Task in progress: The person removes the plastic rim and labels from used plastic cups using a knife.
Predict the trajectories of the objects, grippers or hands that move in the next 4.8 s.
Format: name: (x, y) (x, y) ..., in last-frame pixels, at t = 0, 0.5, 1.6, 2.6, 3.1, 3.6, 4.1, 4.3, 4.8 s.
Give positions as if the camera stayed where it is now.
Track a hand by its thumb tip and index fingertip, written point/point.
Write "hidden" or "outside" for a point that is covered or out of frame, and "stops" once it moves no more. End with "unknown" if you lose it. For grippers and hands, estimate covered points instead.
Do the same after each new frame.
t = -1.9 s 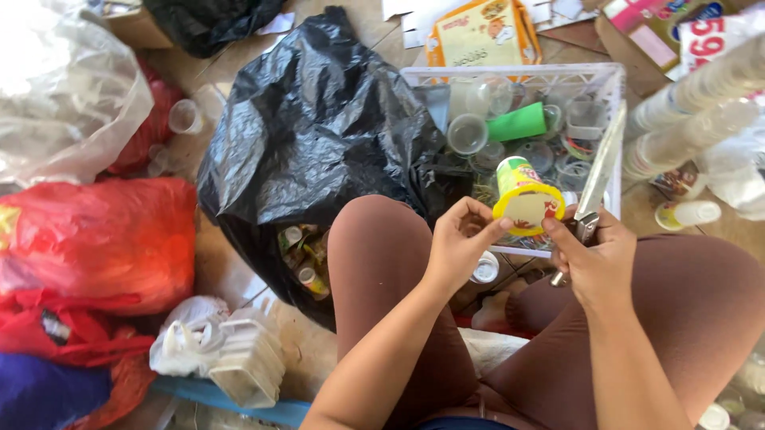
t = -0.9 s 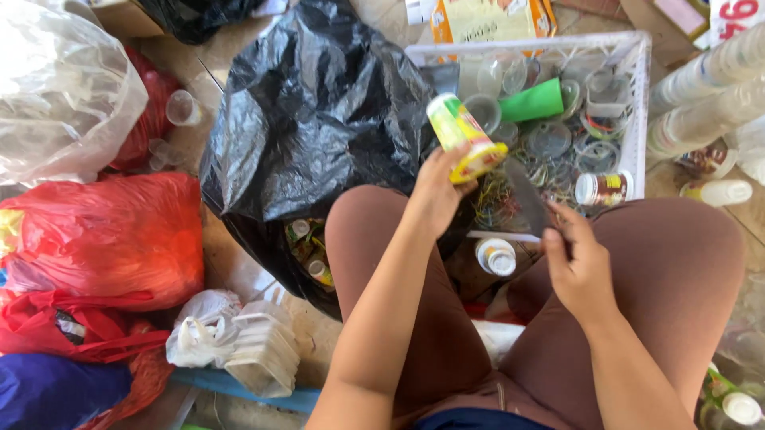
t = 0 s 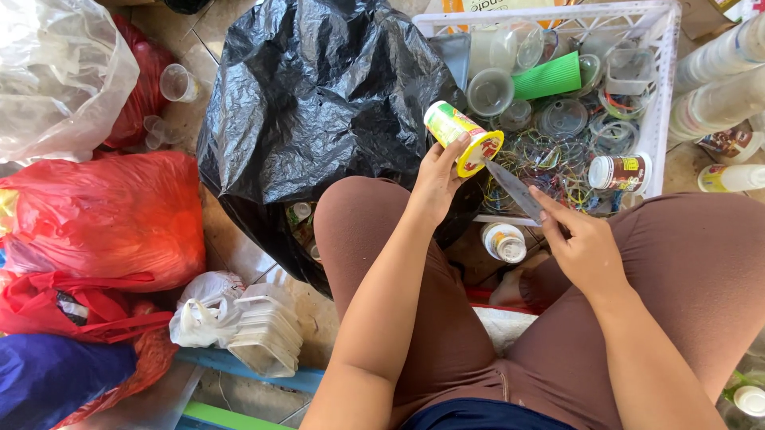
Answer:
yellow-rimmed printed plastic cup: (461, 137) (463, 137) (463, 138) (464, 138) (467, 137) (468, 137) (466, 135) (463, 134) (492, 150)
kitchen knife: (532, 208) (534, 208) (536, 208) (530, 207) (528, 210) (521, 215) (519, 215) (519, 215) (570, 195)
left hand: (463, 137)/(466, 135) (461, 136)/(471, 134) (454, 136)/(468, 139) (450, 135)/(472, 139) (452, 137)/(470, 137) (462, 140)/(473, 137) (466, 142)/(471, 133) (462, 140)/(466, 127) (490, 147)/(498, 149)
right hand: (541, 215)/(534, 186) (544, 216)/(537, 188) (541, 216)/(538, 188) (533, 216)/(531, 189) (531, 218)/(527, 191) (527, 219)/(519, 192) (524, 219)/(515, 192) (525, 219)/(513, 193) (546, 206)/(565, 172)

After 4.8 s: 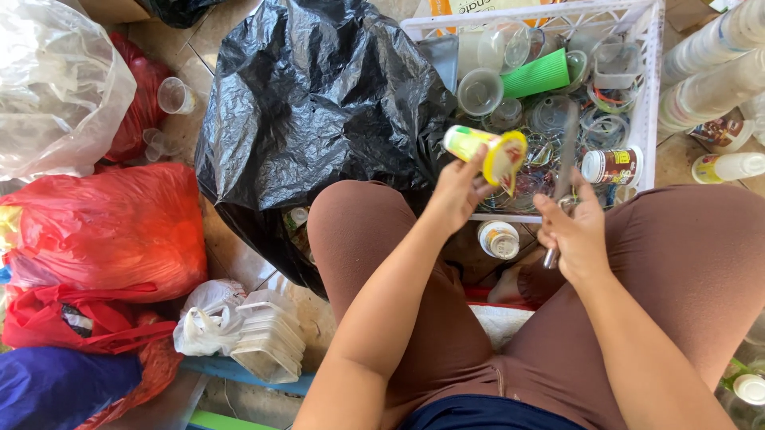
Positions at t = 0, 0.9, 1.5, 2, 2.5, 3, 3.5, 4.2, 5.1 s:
yellow-rimmed printed plastic cup: (484, 150) (501, 160) (515, 171) (519, 191) (503, 167) (439, 132) (444, 139) (444, 142) (441, 147)
kitchen knife: (562, 191) (585, 189) (613, 184) (576, 186) (597, 176) (521, 204) (514, 207) stops
left hand: (481, 147)/(490, 149) (499, 159)/(505, 155) (490, 153)/(522, 160) (503, 171)/(531, 187) (489, 166)/(506, 164) (432, 136)/(448, 132) (429, 149)/(454, 143) (447, 139)/(453, 141) (439, 140)/(451, 142)
right hand: (539, 202)/(556, 168) (554, 198)/(586, 173) (581, 183)/(626, 153) (539, 206)/(587, 157) (570, 192)/(613, 159) (521, 214)/(518, 181) (518, 216)/(512, 184) stops

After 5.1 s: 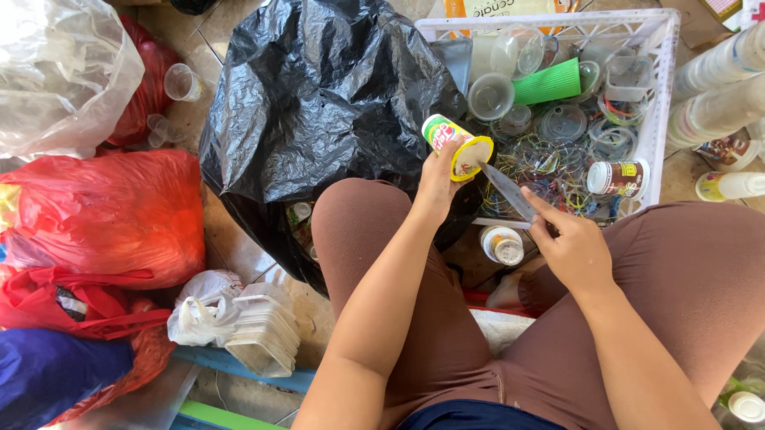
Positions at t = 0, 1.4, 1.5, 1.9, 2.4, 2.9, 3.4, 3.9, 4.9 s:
yellow-rimmed printed plastic cup: (455, 146) (458, 145) (460, 143) (454, 146) (451, 144) (457, 148) (459, 148) (457, 140) (498, 164)
kitchen knife: (527, 210) (527, 213) (526, 213) (520, 215) (517, 218) (514, 222) (511, 221) (562, 192) (562, 188)
left hand: (455, 139)/(465, 141) (464, 142)/(469, 139) (465, 142)/(470, 141) (453, 141)/(463, 138) (446, 140)/(458, 138) (448, 142)/(465, 138) (447, 144)/(465, 140) (437, 136)/(462, 128) (476, 149)/(514, 150)
right hand: (533, 221)/(526, 187) (532, 223)/(528, 191) (532, 223)/(527, 192) (529, 225)/(526, 193) (525, 228)/(523, 196) (520, 231)/(518, 200) (516, 232)/(511, 201) (557, 208)/(564, 172) (551, 207)/(548, 187)

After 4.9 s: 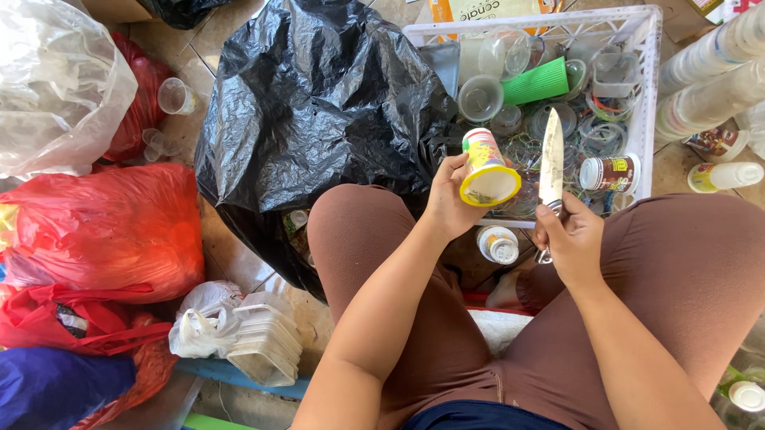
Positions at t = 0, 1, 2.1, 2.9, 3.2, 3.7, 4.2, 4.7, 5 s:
yellow-rimmed printed plastic cup: (486, 168) (440, 147) (438, 143) (436, 159) (418, 161) (435, 160) (438, 162) stops
kitchen knife: (550, 189) (509, 210) (509, 212) (510, 218) (504, 217) (511, 216) (511, 215) (507, 223) (502, 224)
left hand: (463, 154)/(501, 153) (424, 141)/(439, 132) (432, 141)/(406, 127) (443, 142)/(409, 138) (419, 142)/(394, 142) (440, 143)/(411, 140) (440, 144)/(417, 142) (434, 146)/(424, 148) (431, 144)/(430, 147)
right hand: (540, 208)/(536, 188) (517, 216)/(513, 185) (517, 219)/(508, 188) (520, 228)/(504, 195) (518, 233)/(506, 201) (523, 229)/(506, 195) (520, 227)/(507, 194) (514, 227)/(505, 196) (509, 229)/(501, 199)

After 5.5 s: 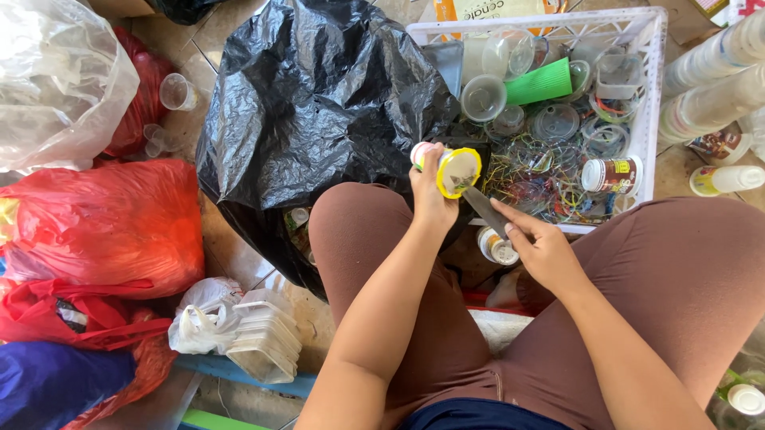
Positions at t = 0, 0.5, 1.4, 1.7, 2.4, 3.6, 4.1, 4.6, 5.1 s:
yellow-rimmed printed plastic cup: (447, 167) (440, 169) (451, 142) (471, 154) (505, 190) (459, 132) (459, 130) (465, 130) (468, 135)
kitchen knife: (500, 225) (493, 231) (553, 201) (585, 190) (561, 191) (531, 205) (526, 208) stops
left hand: (435, 148)/(432, 151) (428, 151)/(424, 153) (470, 155)/(426, 115) (493, 159)/(439, 120) (495, 163)/(525, 175) (454, 137)/(459, 129) (456, 135)/(459, 129) (462, 138)/(464, 129) (462, 140)/(467, 138)
right hand: (506, 228)/(496, 200) (501, 232)/(486, 206) (555, 205)/(545, 174) (595, 193)/(603, 158) (530, 213)/(538, 189) (533, 212)/(530, 181) (529, 217)/(527, 188) (531, 214)/(529, 185) (524, 213)/(523, 183)

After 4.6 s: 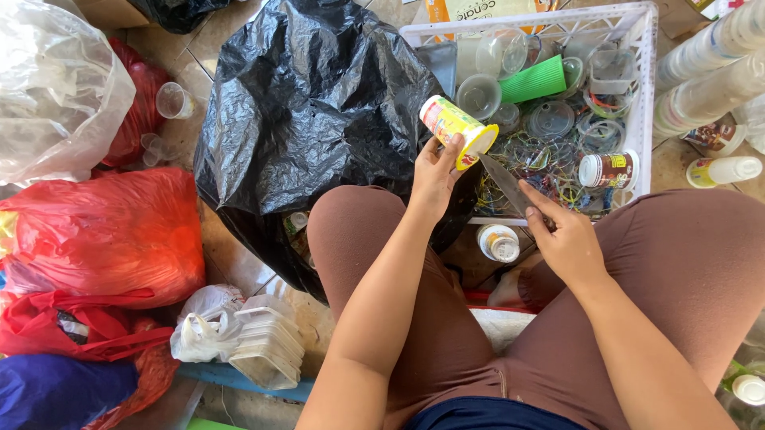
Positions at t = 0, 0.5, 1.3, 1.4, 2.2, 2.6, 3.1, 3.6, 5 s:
kitchen knife: (524, 204) (519, 203) (523, 203) (523, 203) (524, 199) (526, 201) (525, 204) (512, 207) (507, 217)
left hand: (456, 137)/(457, 128) (455, 140)/(461, 137) (461, 142)/(457, 129) (461, 141)/(457, 128) (445, 134)/(448, 124) (470, 145)/(460, 125) (451, 135)/(459, 128) (440, 134)/(462, 133) (451, 144)/(450, 137)
right hand: (526, 211)/(523, 181) (520, 210)/(518, 180) (526, 210)/(523, 181) (527, 211)/(523, 183) (528, 208)/(526, 179) (531, 210)/(524, 179) (529, 213)/(524, 182) (513, 215)/(510, 185) (512, 216)/(499, 188)

